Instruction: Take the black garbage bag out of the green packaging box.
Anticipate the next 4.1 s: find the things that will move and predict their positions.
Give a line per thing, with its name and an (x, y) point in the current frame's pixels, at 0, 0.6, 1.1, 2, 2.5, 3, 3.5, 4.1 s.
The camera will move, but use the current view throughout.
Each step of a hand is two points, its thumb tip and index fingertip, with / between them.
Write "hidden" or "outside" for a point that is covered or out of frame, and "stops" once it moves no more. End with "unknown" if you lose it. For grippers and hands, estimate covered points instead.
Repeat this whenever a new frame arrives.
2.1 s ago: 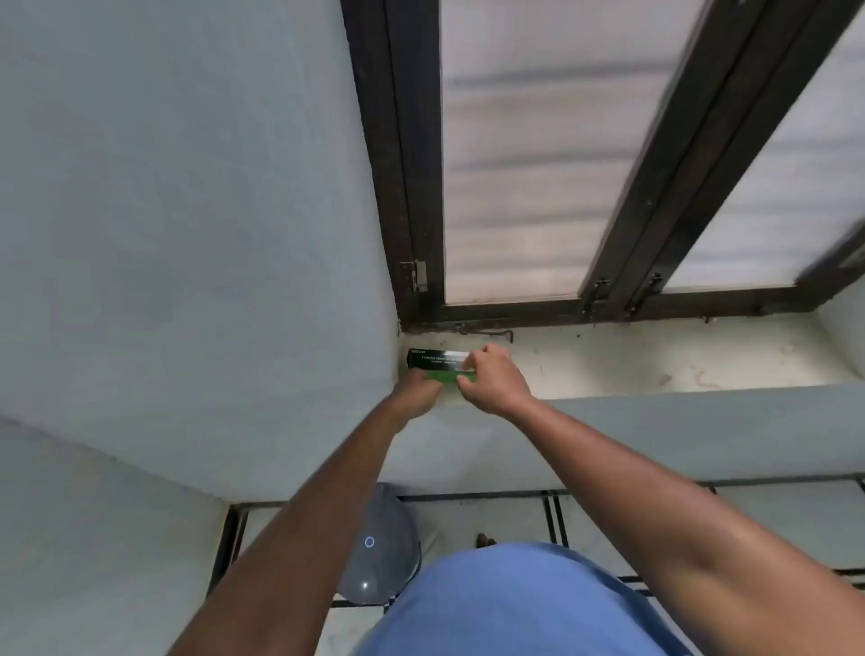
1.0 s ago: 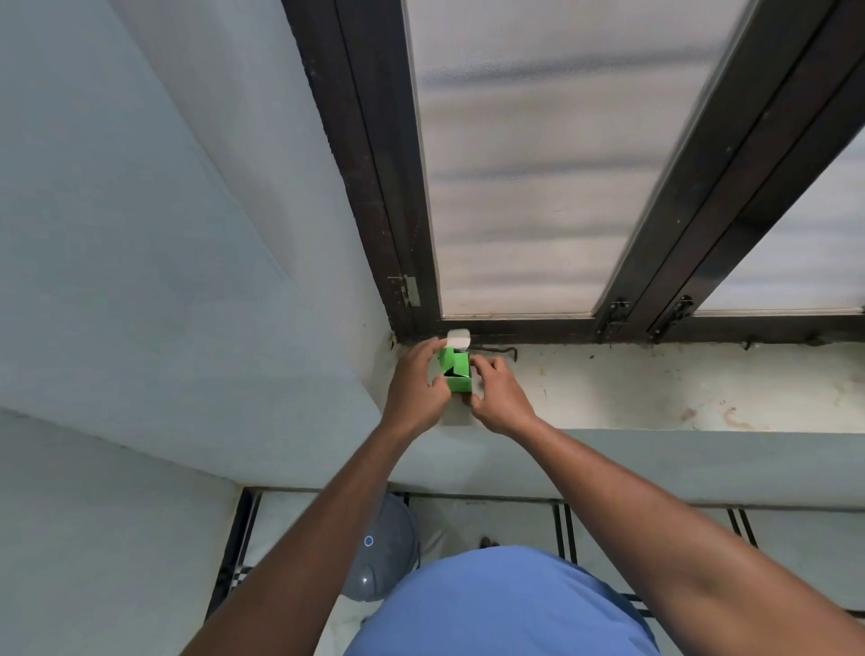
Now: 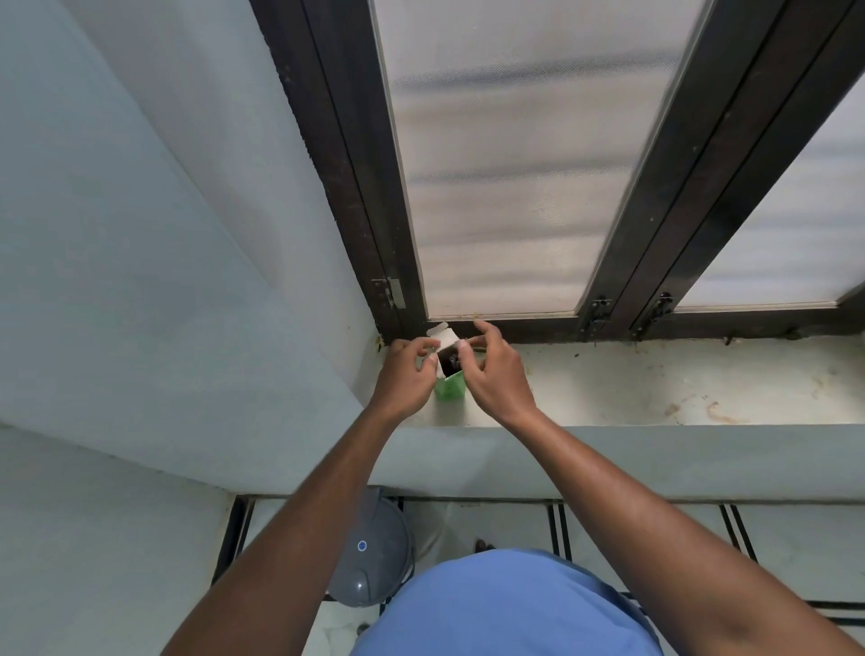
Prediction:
roll of black garbage bags: (450, 360) (446, 356) (451, 351) (446, 341) (434, 343) (433, 343) (413, 341) (426, 330)
black garbage bag: hidden hidden hidden hidden hidden (471, 345) (471, 345) (470, 388)
left hand: (432, 352)/(440, 342) (428, 355)/(428, 341) (454, 349)/(447, 344) (452, 304)/(450, 318) (435, 322)/(446, 327) (450, 334)/(452, 330) (425, 321)/(434, 328) (430, 324)/(442, 327)
right hand: (461, 341)/(477, 319) (438, 379)/(453, 338) (438, 377)/(454, 334) (459, 336)/(445, 341) (484, 328)/(471, 336) (500, 325)/(489, 334) (515, 334)/(506, 342) (433, 312)/(450, 337)

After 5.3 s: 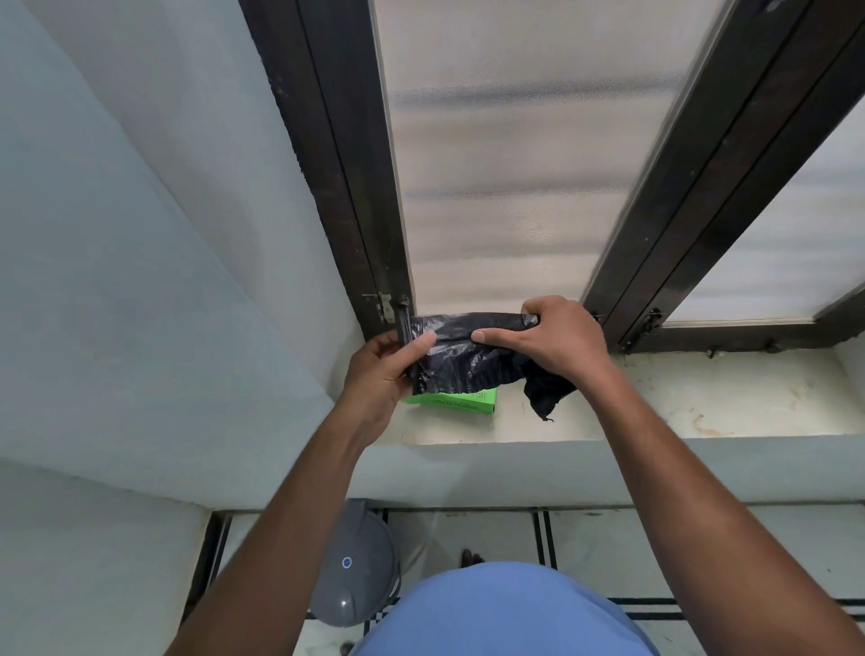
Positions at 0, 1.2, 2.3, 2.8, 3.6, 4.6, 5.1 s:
roll of black garbage bags: (407, 348) (408, 346) (407, 342) (390, 347) (368, 348) (394, 342) (395, 349)
black garbage bag: (487, 356) (469, 355) (469, 378) (475, 368) (478, 370) (498, 343) (494, 361)
left hand: (427, 334)/(427, 335) (408, 339)/(422, 336) (400, 332)/(424, 329) (391, 335)/(414, 332) (370, 340)/(393, 341) (413, 335)/(399, 325) (408, 347)/(407, 337)
right hand: (474, 330)/(541, 336) (441, 333)/(496, 342) (427, 332)/(442, 335) (465, 319)/(477, 329) (504, 328)/(511, 330) (493, 327)/(524, 307) (488, 340)/(491, 292)

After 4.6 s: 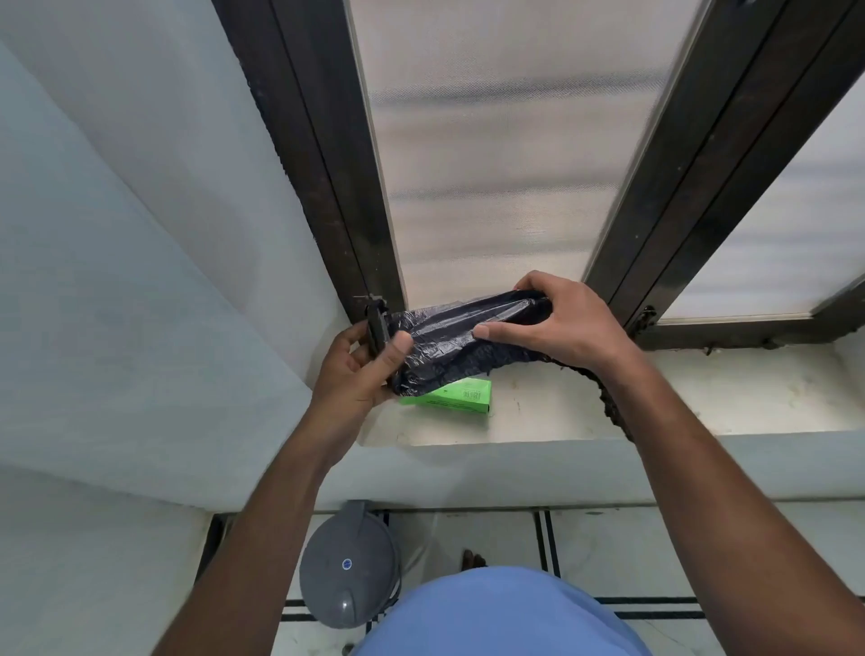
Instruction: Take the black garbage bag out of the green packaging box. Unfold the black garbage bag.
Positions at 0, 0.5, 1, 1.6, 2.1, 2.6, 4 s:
roll of black garbage bags: (383, 344) (384, 350) (382, 359) (383, 369) (395, 364) (385, 354) (456, 391)
black garbage bag: (487, 344) (481, 362) (468, 385) (482, 387) (497, 384) (540, 400) (538, 379)
left hand: (400, 336)/(389, 326) (396, 349)/(397, 338) (378, 350)/(399, 347) (396, 359)/(407, 353) (395, 367)/(403, 355) (385, 347)/(391, 339) (455, 387)/(459, 381)
right hand: (480, 327)/(513, 306) (476, 340)/(480, 292) (412, 340)/(442, 344) (432, 348)/(451, 353) (452, 348)/(467, 355) (486, 302)/(503, 318) (550, 370)/(557, 364)

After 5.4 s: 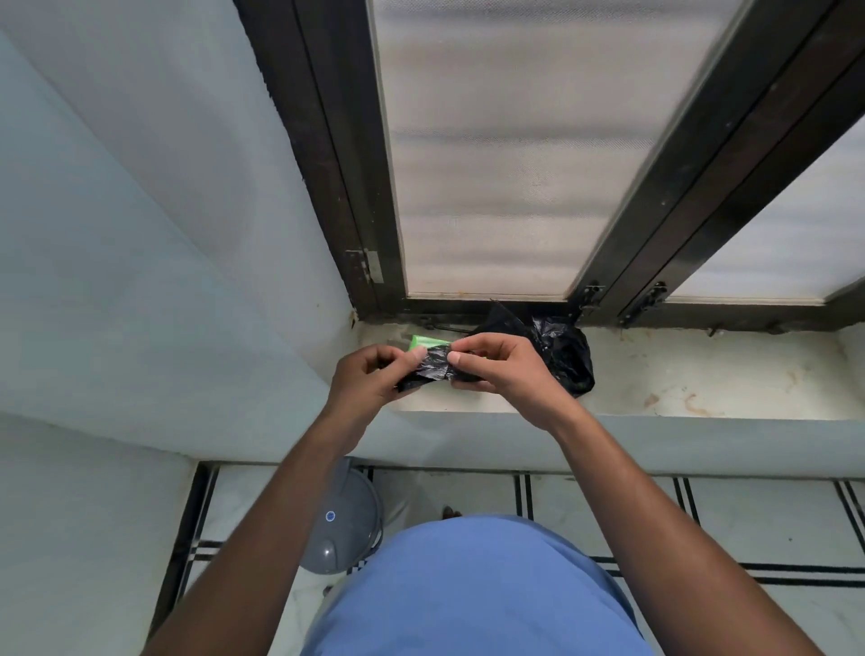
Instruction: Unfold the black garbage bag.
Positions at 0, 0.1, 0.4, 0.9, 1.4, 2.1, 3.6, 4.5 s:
green and black cardboard box: (427, 344) (427, 344) (438, 353) (430, 339) (439, 344) (427, 339) (432, 345) (406, 361)
roll of black garbage bags: (432, 365) (430, 367) (393, 371) (387, 315) (422, 313) hidden hidden hidden
left hand: (425, 352)/(413, 367) (429, 367)/(407, 361) (380, 378)/(386, 365) (376, 323)/(381, 305) (402, 328)/(424, 280) (415, 323)/(412, 308) (447, 357)/(429, 336) (416, 382)/(396, 384)
right hand: (454, 360)/(452, 356) (457, 356)/(462, 348) (448, 351)/(451, 330) (426, 358)/(426, 321) (422, 358)/(437, 323) (428, 354)/(438, 315) (437, 346)/(445, 317) (484, 388)/(507, 349)

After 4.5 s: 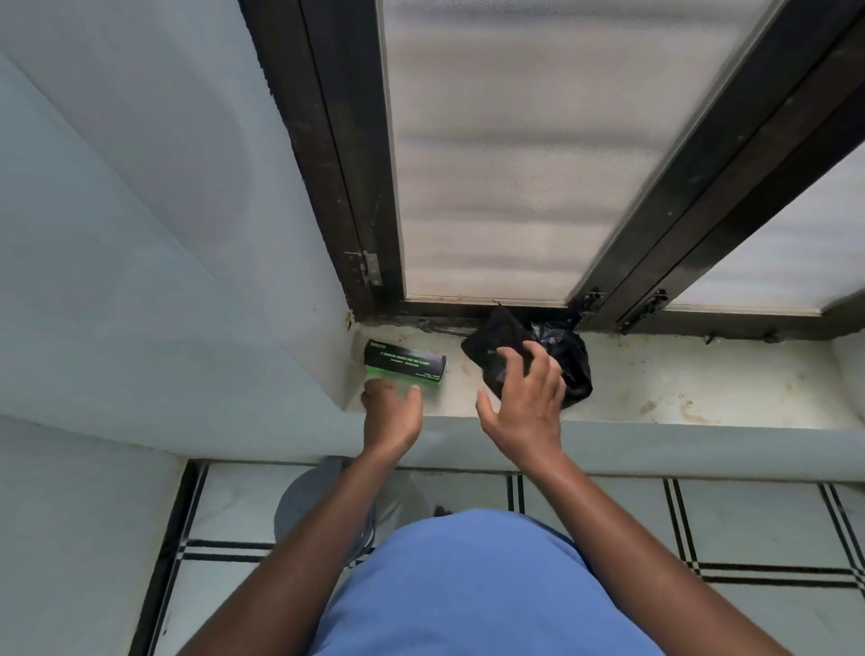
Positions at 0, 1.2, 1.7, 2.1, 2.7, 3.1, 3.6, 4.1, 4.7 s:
black garbage bag: (535, 352) outside outside outside outside outside outside outside outside
left hand: (413, 387)/(393, 388) (246, 591)/(263, 588) outside outside outside outside outside outside outside
right hand: (482, 394)/(506, 355) outside outside outside outside outside outside outside outside

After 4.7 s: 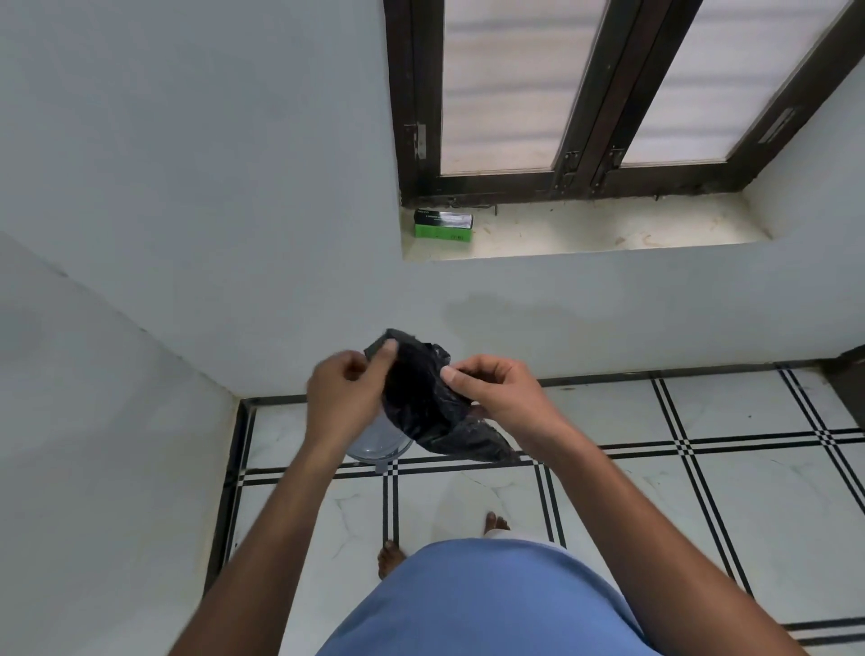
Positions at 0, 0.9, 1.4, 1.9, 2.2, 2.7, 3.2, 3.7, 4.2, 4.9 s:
black garbage bag: (430, 399) (430, 404) (435, 392) (445, 380) (425, 367) (424, 373) (430, 397) (426, 385) (416, 400) (402, 402)
left hand: (393, 343)/(376, 373) (417, 361)/(407, 361) (368, 361)/(391, 357) (352, 385)/(353, 402) (347, 350)/(371, 350) (355, 362)/(375, 361) (360, 399)/(354, 406) (341, 368)/(360, 369) (366, 383)/(389, 380) (349, 412)/(359, 402)
right hand: (445, 371)/(446, 379) (469, 331)/(453, 358) (466, 346)/(461, 364) (507, 314)/(485, 346) (510, 324)/(481, 340) (486, 370)/(493, 363) (523, 376)/(494, 365) (509, 356)/(479, 353) (503, 384)/(517, 381) (471, 409)/(464, 402)

